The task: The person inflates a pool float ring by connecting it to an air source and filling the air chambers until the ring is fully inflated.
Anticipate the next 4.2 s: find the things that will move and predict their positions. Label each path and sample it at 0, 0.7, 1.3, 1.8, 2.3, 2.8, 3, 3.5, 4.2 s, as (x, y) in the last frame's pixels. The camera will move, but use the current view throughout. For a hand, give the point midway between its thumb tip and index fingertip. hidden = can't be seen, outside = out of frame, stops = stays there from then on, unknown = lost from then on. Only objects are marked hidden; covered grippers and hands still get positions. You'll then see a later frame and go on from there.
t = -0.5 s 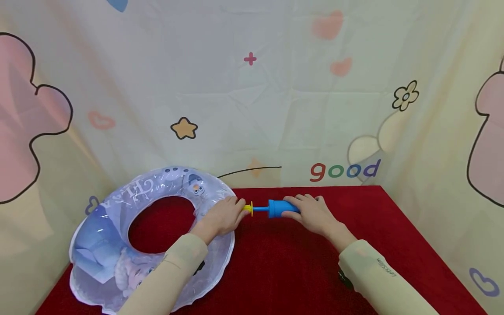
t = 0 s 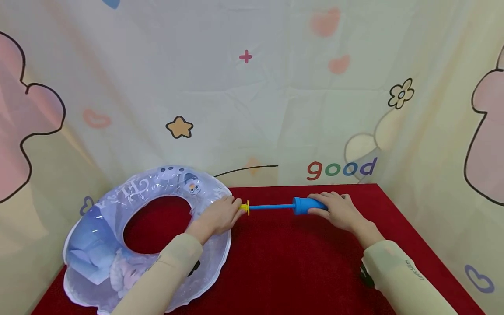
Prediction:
blue hand air pump with yellow nozzle: (302, 206) (262, 207) (297, 208) (283, 209) (266, 206) (303, 207) (308, 207) (268, 206) (303, 205)
right hand: (308, 201) (267, 202) (303, 203) (288, 204) (272, 200) (309, 202) (314, 202) (275, 200) (310, 200)

